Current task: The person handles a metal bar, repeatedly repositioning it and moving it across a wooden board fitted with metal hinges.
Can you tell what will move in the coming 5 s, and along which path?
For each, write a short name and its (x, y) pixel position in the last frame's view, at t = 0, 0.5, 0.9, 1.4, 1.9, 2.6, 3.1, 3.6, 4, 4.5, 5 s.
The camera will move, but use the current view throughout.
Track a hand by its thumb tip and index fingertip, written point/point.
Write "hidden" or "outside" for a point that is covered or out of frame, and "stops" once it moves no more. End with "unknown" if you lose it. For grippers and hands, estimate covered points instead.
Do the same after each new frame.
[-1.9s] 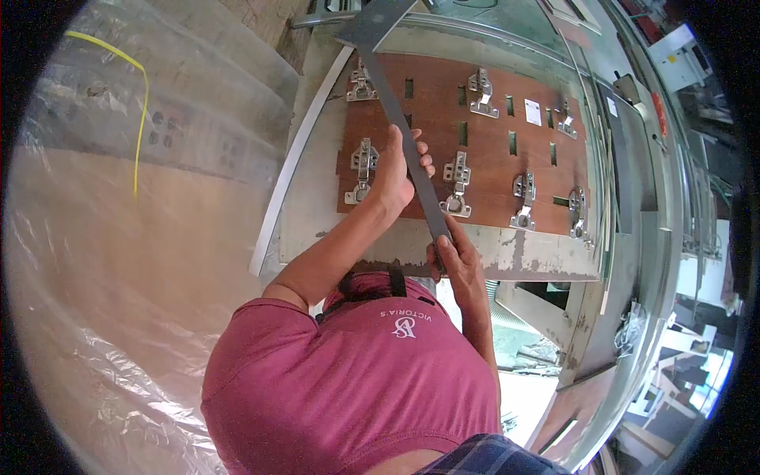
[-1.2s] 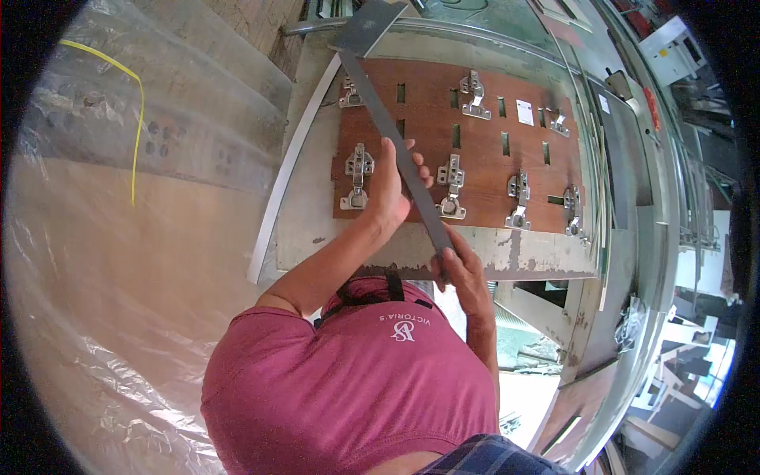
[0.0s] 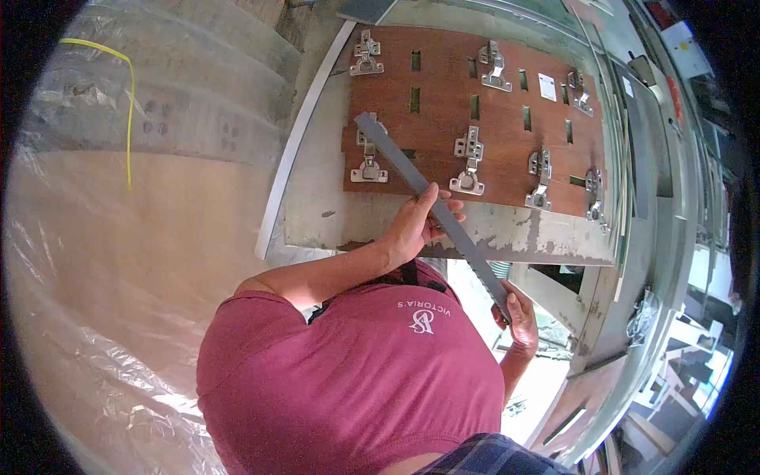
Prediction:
long dark grey metal bar: (439, 210) (497, 225) (494, 230) (535, 247) (534, 255) (568, 262) (565, 261) (588, 202) (578, 168) (575, 162) (517, 150)
left hand: (430, 187)/(447, 197) (501, 205)/(507, 217) (500, 209)/(505, 222) (550, 229)/(548, 243) (552, 234)/(548, 245) (574, 253)/(567, 267) (567, 251)/(565, 266) (589, 177)/(594, 195) (580, 135)/(589, 153) (574, 134)/(583, 153) (511, 128)/(526, 142)
right hand: (515, 295)/(497, 284) (526, 331)/(516, 309) (521, 334)/(511, 312) (514, 354)/(507, 324) (512, 357)/(505, 326) (524, 331)/(514, 318) (521, 328)/(516, 311) (564, 290)/(561, 262) (567, 241)/(563, 221) (559, 239)/(558, 219) (517, 257)/(515, 232)

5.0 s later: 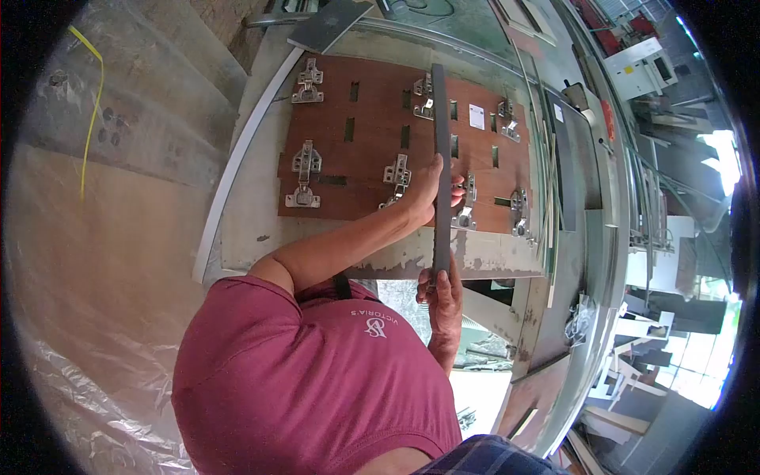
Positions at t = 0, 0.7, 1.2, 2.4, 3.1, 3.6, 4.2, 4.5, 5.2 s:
long dark grey metal bar: (443, 176) (433, 170) (357, 155) (363, 198) (369, 216) (389, 225) (439, 245) (460, 250) (477, 282)
left hand: (438, 156)/(452, 168) (426, 149)/(442, 161) (342, 138)/(363, 143) (344, 171)/(366, 178) (362, 196)/(379, 207) (381, 202)/(401, 213) (443, 230)/(452, 243) (468, 238)/(474, 251) (489, 265)/(488, 275)
right hand: (445, 271)/(442, 249) (441, 269)/(436, 246) (400, 253)/(395, 227) (450, 289)/(427, 267) (465, 298)/(447, 274) (484, 323)/(465, 281) (485, 345)/(480, 319) (485, 355)/(481, 331) (473, 372)/(472, 350)

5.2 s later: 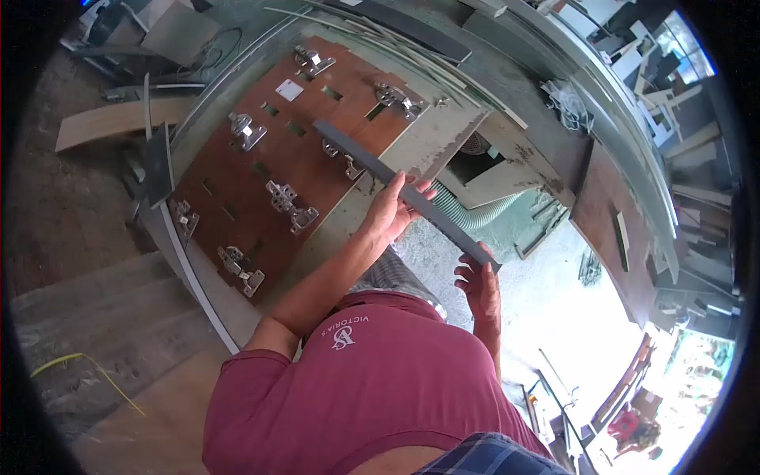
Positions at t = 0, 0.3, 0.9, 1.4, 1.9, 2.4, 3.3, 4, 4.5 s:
long dark grey metal bar: (410, 195) (430, 178) (426, 173) (421, 173) (363, 119) (333, 108) (282, 175) (237, 211) (226, 244)
left hand: (400, 173)/(416, 178) (423, 142)/(437, 152) (422, 140)/(434, 151) (418, 142)/(430, 153) (347, 90)/(371, 99) (318, 91)/(345, 92) (266, 169)/(295, 157) (220, 213)/(242, 190) unknown
right hand: (493, 266)/(481, 244) (502, 289)/(469, 248) (459, 262)/(446, 245) (456, 262)/(443, 246) (403, 195)/(393, 180) (359, 157)/(351, 151) (337, 221)/(333, 213) (302, 245)/(300, 233) (287, 264)/(287, 252)

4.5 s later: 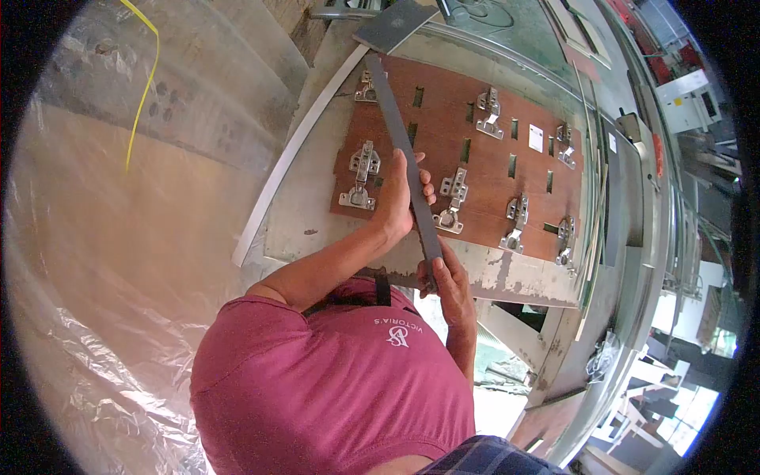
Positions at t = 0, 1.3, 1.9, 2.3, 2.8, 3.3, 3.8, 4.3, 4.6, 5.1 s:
long dark grey metal bar: (410, 170) (457, 250) (494, 272) (503, 294) (535, 302) (565, 248) (561, 208) (504, 195) (493, 183) (416, 171)
right hand: (438, 257)/(433, 239) (497, 346)/(483, 322) (478, 371)/(467, 345) (467, 381)/(457, 356) (485, 362)/(478, 344) (533, 314)/(523, 299) (539, 263)/(529, 256) (496, 282)/(483, 267) (489, 277)/(478, 262) (447, 259)/(437, 243)

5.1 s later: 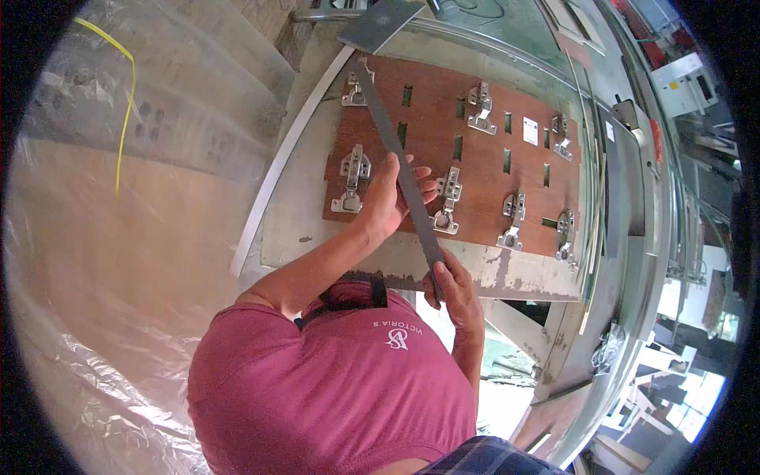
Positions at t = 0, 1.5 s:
long dark grey metal bar: (405, 175) (501, 286)
left hand: (390, 156)/(412, 160) (512, 282)/(501, 292)
right hand: (441, 263)/(431, 247) (481, 368)/(466, 349)

